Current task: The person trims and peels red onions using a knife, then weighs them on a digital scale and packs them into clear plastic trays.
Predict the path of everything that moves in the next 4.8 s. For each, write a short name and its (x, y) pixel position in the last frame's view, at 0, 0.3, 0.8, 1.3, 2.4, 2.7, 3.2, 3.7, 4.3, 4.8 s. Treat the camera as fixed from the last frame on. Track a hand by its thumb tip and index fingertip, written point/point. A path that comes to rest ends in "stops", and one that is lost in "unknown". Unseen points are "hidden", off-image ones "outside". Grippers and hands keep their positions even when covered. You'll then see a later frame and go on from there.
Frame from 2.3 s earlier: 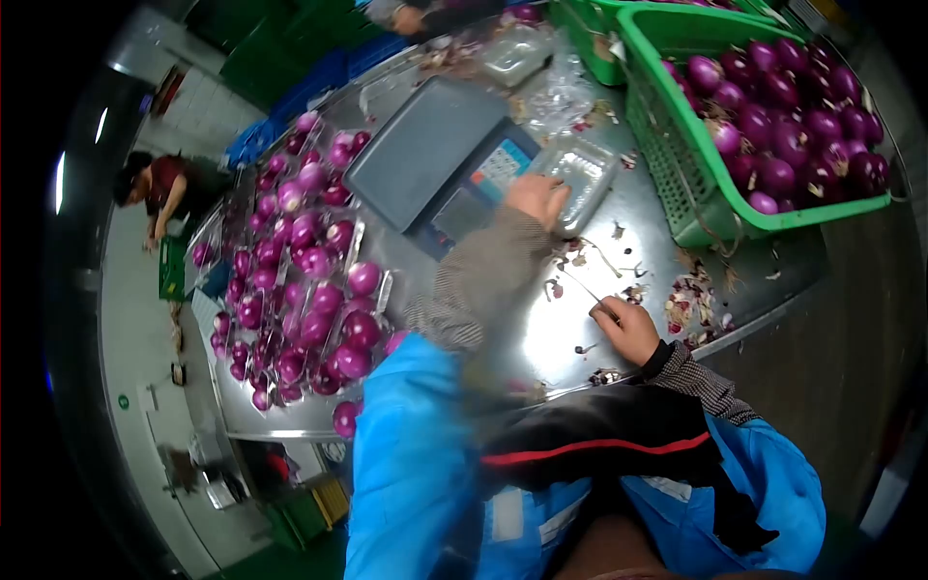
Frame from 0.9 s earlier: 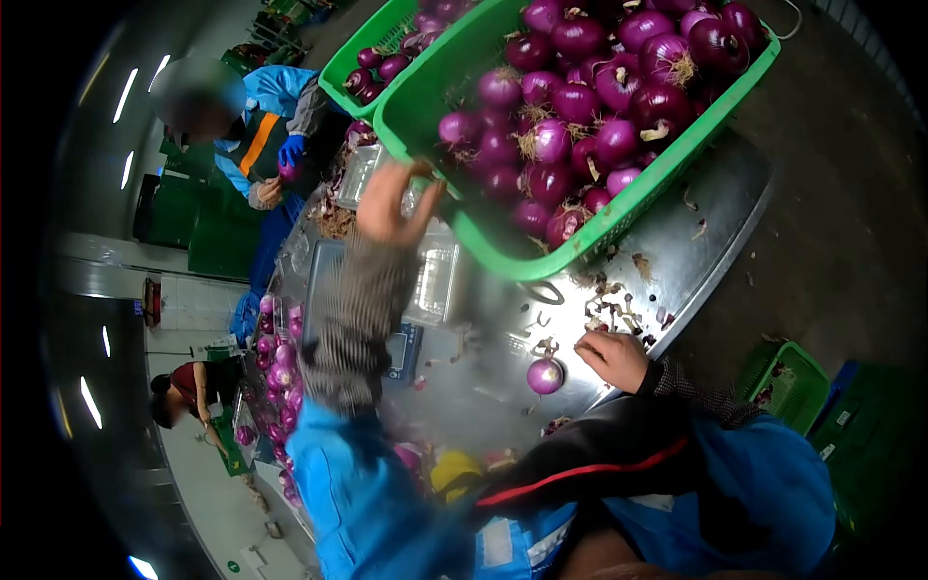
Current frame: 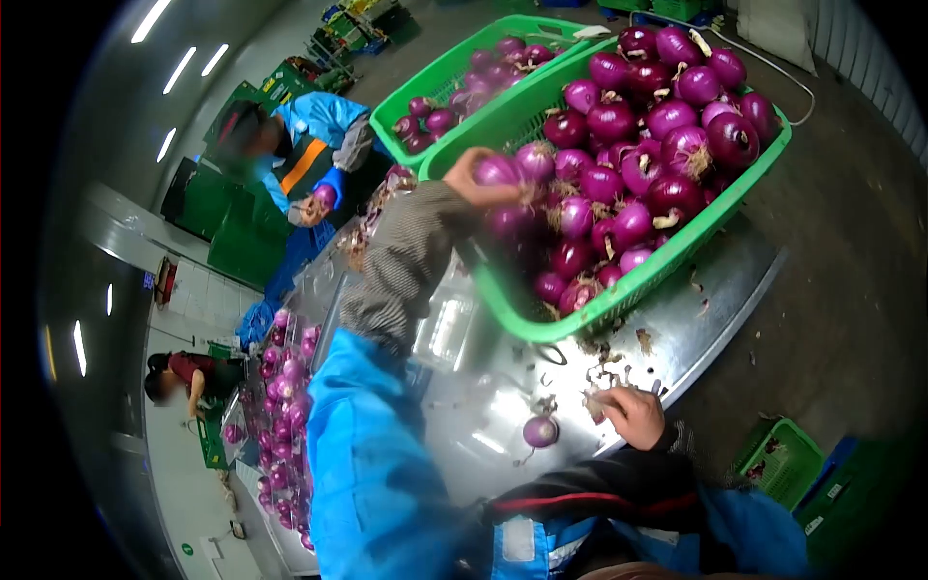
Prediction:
curved knife with wooden handle: (592, 399) (538, 371) (527, 435) (569, 405) (564, 394) (563, 409) (534, 449) (563, 421) (574, 410) (582, 383)
red onion: (496, 177) (463, 354) (489, 438) (498, 463) (516, 429) (534, 418) (514, 424) (524, 425) (481, 422) (478, 428)
left hand: (513, 193)/(496, 155) (418, 334)/(467, 318) (486, 457)/(488, 415) (488, 483)/(501, 438) (527, 459)/(510, 415) (521, 440)/(535, 410) (525, 461)/(512, 413) (533, 464)/(515, 411) (471, 409)/(467, 384) (533, 221)/(541, 193)
right hand: (604, 410)/(603, 399) (534, 429)/(537, 378) (531, 444)/(526, 426) (582, 419)/(574, 404) (564, 402)/(571, 394) (556, 423)/(549, 410) (558, 445)/(546, 434) (552, 441)/(558, 412) (577, 422)/(582, 409) (603, 393)/(600, 383)

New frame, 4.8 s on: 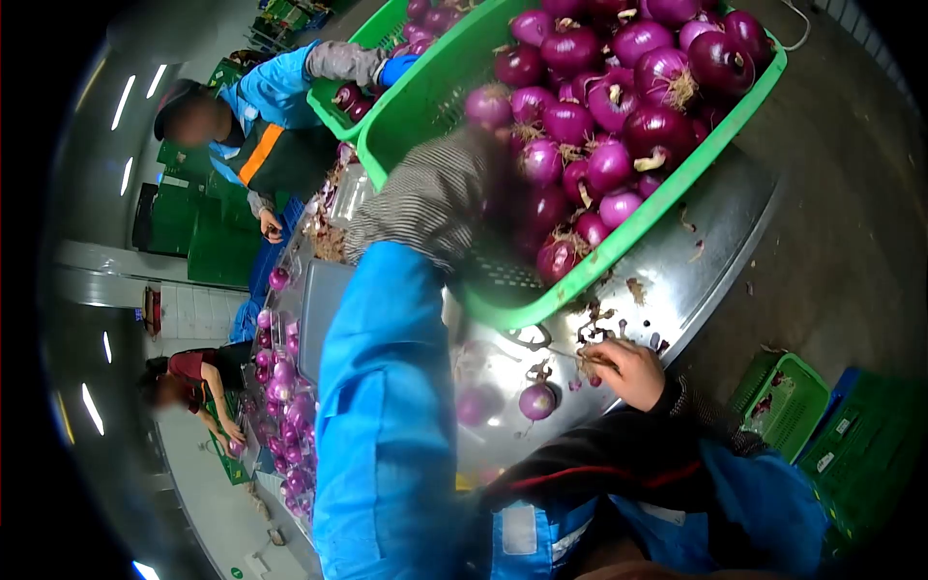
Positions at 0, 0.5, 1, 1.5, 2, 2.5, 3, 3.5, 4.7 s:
curved knife with wooden handle: (571, 355) (585, 368) (509, 416) (553, 390) (529, 404) (532, 411) (530, 413) (494, 385) (411, 431)
red onion: (473, 405) (473, 405) (473, 405) (473, 405) (473, 405) (473, 405) (473, 405) (477, 413) (283, 452)
red onion: hidden (483, 121) (456, 419) (456, 447) (492, 428) (486, 445) (510, 434) (476, 394) (261, 445)
clear plastic tray: (481, 389) (481, 389) hidden hidden hidden hidden hidden (473, 408) (274, 450)
left hand: (494, 175)/(499, 141) (486, 138)/(458, 104) (434, 428)/(466, 391) (434, 456)/(463, 407) (506, 457)/(479, 394) (498, 468)/(479, 412) (504, 448)/(474, 402) (451, 427)/(438, 411) (280, 471)/(283, 466)
right hand: (595, 365)/(592, 353) (604, 381)/(601, 370) (538, 412)/(516, 403) (569, 403)/(562, 383) (524, 427)/(527, 420) (562, 412)/(544, 399) (516, 437)/(513, 408) (493, 393)/(491, 375) (416, 444)/(423, 444)

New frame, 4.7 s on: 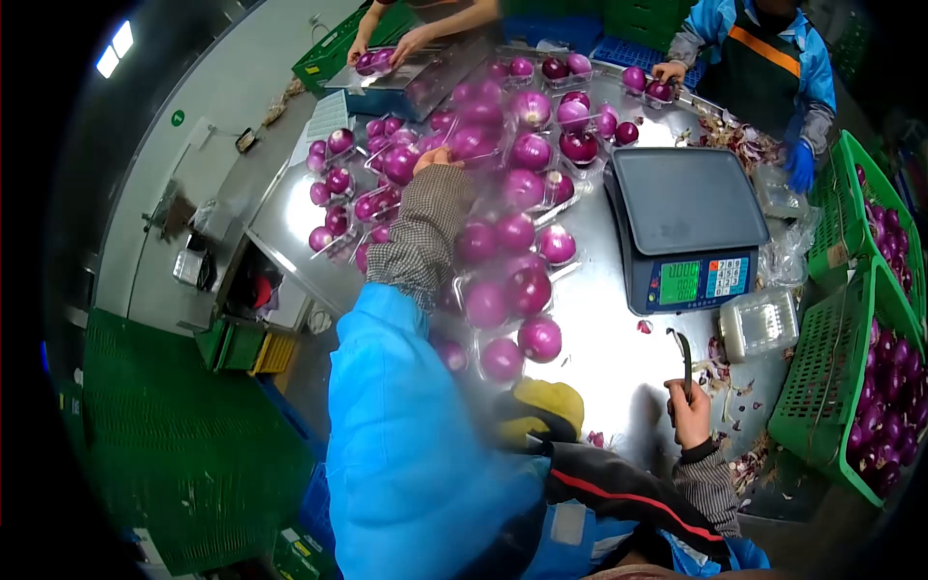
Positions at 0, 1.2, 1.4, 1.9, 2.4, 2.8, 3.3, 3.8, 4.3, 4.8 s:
curved knife with wooden handle: (687, 377) (696, 418) (712, 442) (728, 468) (739, 473) (756, 484) (763, 499) (818, 505) (797, 484) (777, 485)
large red onion: hidden hidden hidden hidden hidden hidden hidden (850, 454) (768, 480) (773, 462)
clear plastic tray: (758, 323) (758, 323) (757, 322) (757, 314) (668, 398) (645, 402) stops
left hand: (443, 146)/(449, 146) (760, 326)/(760, 319) (760, 371)/(755, 355) (757, 365)/(755, 346) (703, 425)/(726, 403) (869, 466)/(884, 474) (859, 458)/(878, 458) (880, 440)/(859, 450) (804, 460)/(788, 476) (782, 488)/(792, 438)
right hand: (672, 387)/(668, 390) (689, 433)/(687, 430) (706, 451)/(704, 448) (724, 473)/(726, 465) (737, 479)/(731, 473) (751, 494)/(746, 490) (757, 509)/(752, 507) (807, 515)/(811, 509) (782, 498)/(799, 487) (768, 498)/(785, 490)

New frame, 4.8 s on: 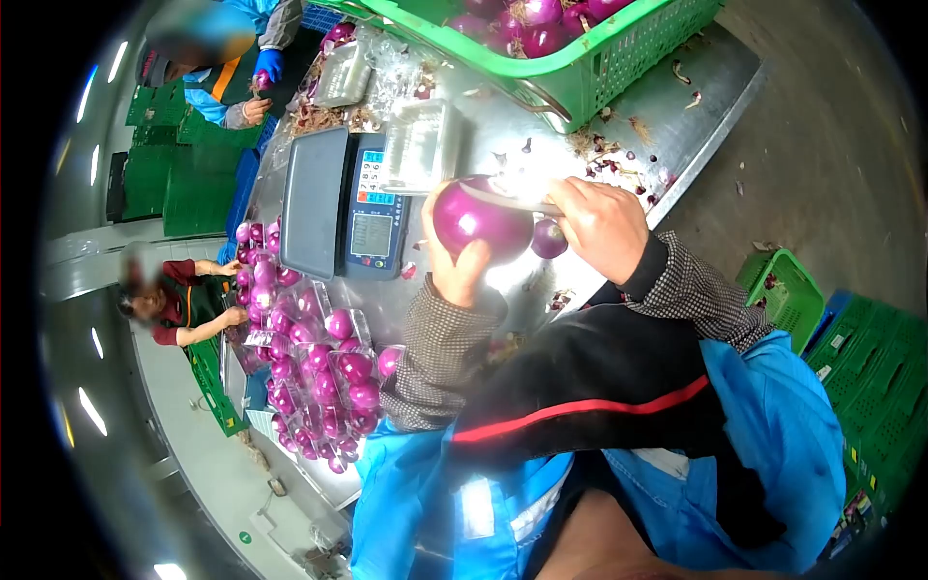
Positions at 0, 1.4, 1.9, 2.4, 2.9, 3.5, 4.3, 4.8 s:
curved knife with wooden handle: (534, 206) (537, 206) (526, 205) (533, 189) (507, 217) (496, 227) (510, 235) (522, 250)
large red onion: (483, 220) (485, 250) (482, 233) (455, 225) (311, 221) (315, 236) (314, 227) (422, 276)
left hand: (478, 244)/(458, 186) (463, 279)/(475, 213) (517, 261)/(451, 202) (491, 246)/(413, 204) (329, 238)/(299, 205) (280, 242)/(260, 249) (330, 233)/(289, 227) (431, 302)/(390, 257)
right hand: (561, 215)/(552, 189) (569, 204)/(544, 186) (538, 222)/(530, 193) (539, 214)/(531, 197) (530, 241)/(526, 228) (508, 239)/(504, 233) (524, 244)/(522, 236) (528, 257)/(525, 247)

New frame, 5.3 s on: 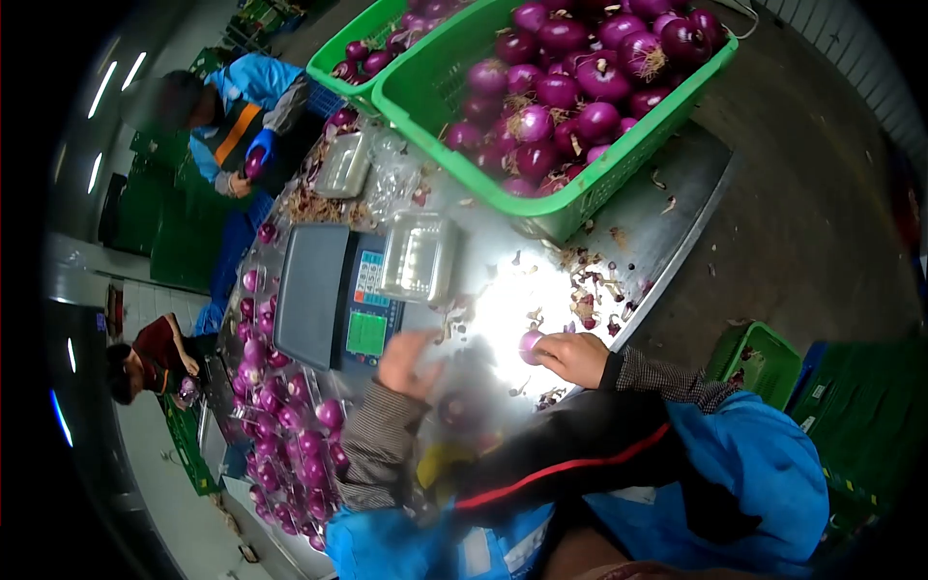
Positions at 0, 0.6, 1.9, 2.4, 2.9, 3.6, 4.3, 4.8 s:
curved knife with wooden handle: (536, 348) (592, 294) (520, 318) (555, 307) (541, 301) (528, 342) (528, 328) (558, 331)
large red onion: hidden hidden (485, 330) (477, 337) (496, 334) (497, 357) (499, 349) (482, 345)
left hand: (439, 361)/(435, 334) (631, 61)/(639, 22) (463, 343)/(487, 293) (438, 335)/(479, 302) (517, 354)/(472, 297) (516, 375)/(488, 328) (524, 365)/(491, 320) (508, 361)/(463, 319)
right hand: (540, 358)/(536, 350) (603, 301)/(599, 296) (555, 322)/(537, 300) (562, 324)/(554, 294) (537, 320)/(528, 326) (559, 329)/(539, 315) (537, 341)/(530, 320) (553, 339)/(545, 311)

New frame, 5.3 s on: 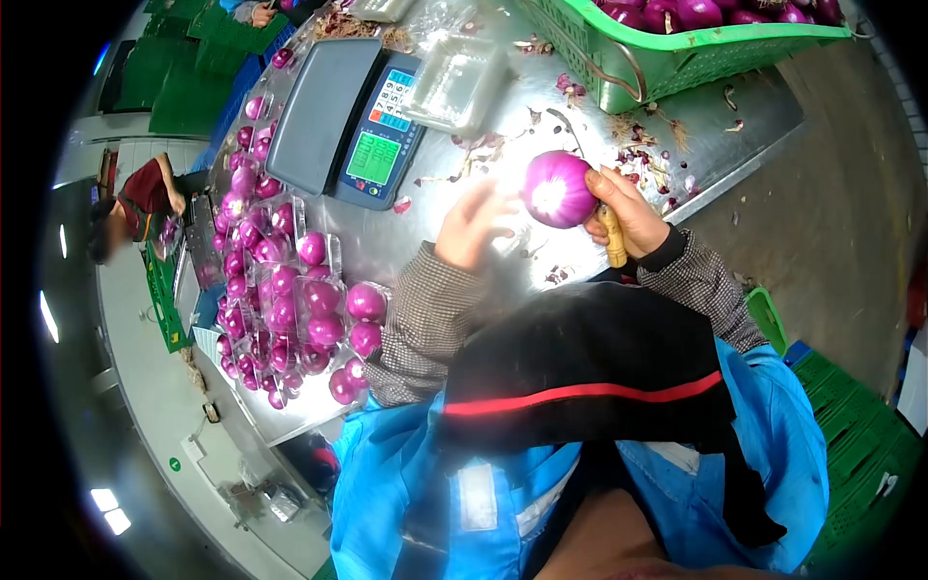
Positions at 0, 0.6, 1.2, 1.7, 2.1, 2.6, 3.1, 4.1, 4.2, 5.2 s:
curved knife with wooden handle: (609, 220) (593, 243) (598, 226) (598, 161) (592, 153) (574, 159) (585, 164) (580, 211) (584, 210) (591, 191)
large red onion: (560, 188) (559, 193) (566, 184) (550, 185) (546, 177) (533, 193) (547, 188) (515, 183) (520, 184) (541, 179)
left hand: (497, 193)/(506, 176) (565, 239)/(526, 154) (519, 193)/(524, 158) (559, 228)/(520, 146) (558, 221)/(513, 140) (521, 199)/(502, 152) (517, 188)/(522, 188) (502, 172)/(510, 155) (507, 173)/(518, 158) (535, 165)/(541, 155)
right hand: (585, 172)/(566, 181) (594, 157)/(555, 195) (602, 158)/(554, 187) (574, 207)/(568, 130) (565, 191)/(560, 133) (550, 195)/(544, 153) (566, 199)/(561, 155) (610, 209)/(602, 181) (609, 206)/(604, 180) (620, 193)/(616, 168)

